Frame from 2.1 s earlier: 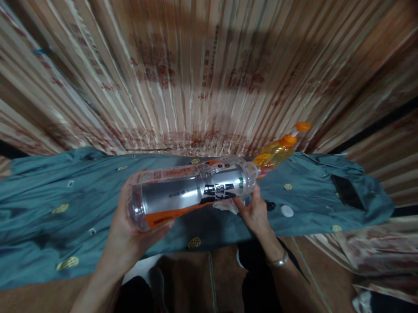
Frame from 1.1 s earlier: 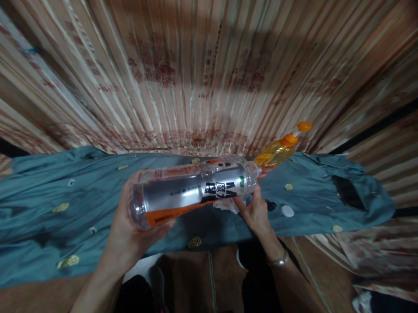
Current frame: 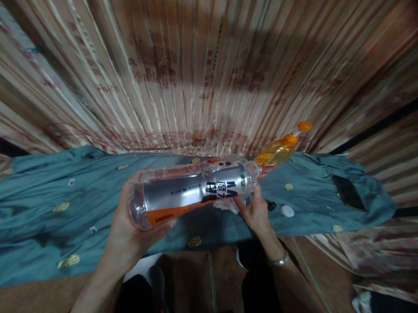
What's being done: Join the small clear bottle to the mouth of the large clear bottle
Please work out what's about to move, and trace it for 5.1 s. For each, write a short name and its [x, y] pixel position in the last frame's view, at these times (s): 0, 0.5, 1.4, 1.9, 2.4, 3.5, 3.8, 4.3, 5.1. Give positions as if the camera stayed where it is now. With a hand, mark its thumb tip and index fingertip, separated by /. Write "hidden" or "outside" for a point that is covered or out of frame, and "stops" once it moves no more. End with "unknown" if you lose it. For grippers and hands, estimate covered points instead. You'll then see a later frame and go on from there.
left hand: [177, 216]/[153, 176] [176, 215]/[150, 172] [179, 214]/[152, 170] [180, 217]/[154, 170] [180, 219]/[147, 166] [174, 219]/[144, 168] stops

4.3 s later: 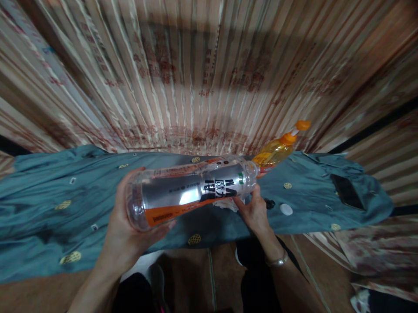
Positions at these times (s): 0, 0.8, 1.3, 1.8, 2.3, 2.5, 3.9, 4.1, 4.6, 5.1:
left hand: [174, 217]/[146, 164] [175, 218]/[146, 167] [176, 217]/[147, 165] [175, 218]/[144, 165] [175, 218]/[146, 166] [175, 217]/[146, 166] [172, 213]/[147, 171] [170, 214]/[146, 173] stops

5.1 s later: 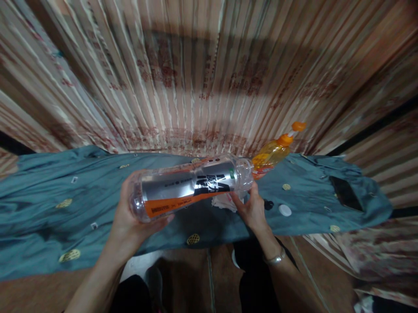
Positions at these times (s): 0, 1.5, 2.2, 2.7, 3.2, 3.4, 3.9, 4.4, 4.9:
large clear bottle with silver and orange label: [189, 187] [195, 186] [197, 185] [199, 183] [199, 184] [198, 185] [195, 184] [193, 185] [192, 186]
small clear bottle: [244, 195] [249, 187] [250, 185] [251, 176] [249, 178] [250, 180] [249, 182] stops
left hand: [171, 212]/[146, 173] [181, 208]/[153, 170] [182, 206]/[157, 171] [182, 206]/[156, 169] [182, 207]/[158, 170] [183, 206]/[158, 172] [180, 206]/[155, 171] [177, 206]/[151, 171] [174, 208]/[148, 170]
right hand: [232, 191]/[244, 178] [241, 188]/[244, 175] [235, 186]/[244, 168] [235, 189]/[236, 171] [234, 190]/[238, 167] stops

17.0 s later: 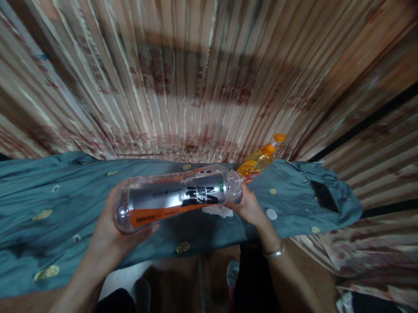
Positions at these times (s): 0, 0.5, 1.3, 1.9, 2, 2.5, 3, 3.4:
left hand: [158, 218]/[136, 181] [158, 219]/[137, 181] [158, 218]/[136, 181] [163, 220]/[144, 184] [162, 220]/[143, 184] [161, 218]/[142, 181] [163, 219]/[141, 181] [162, 221]/[137, 181]

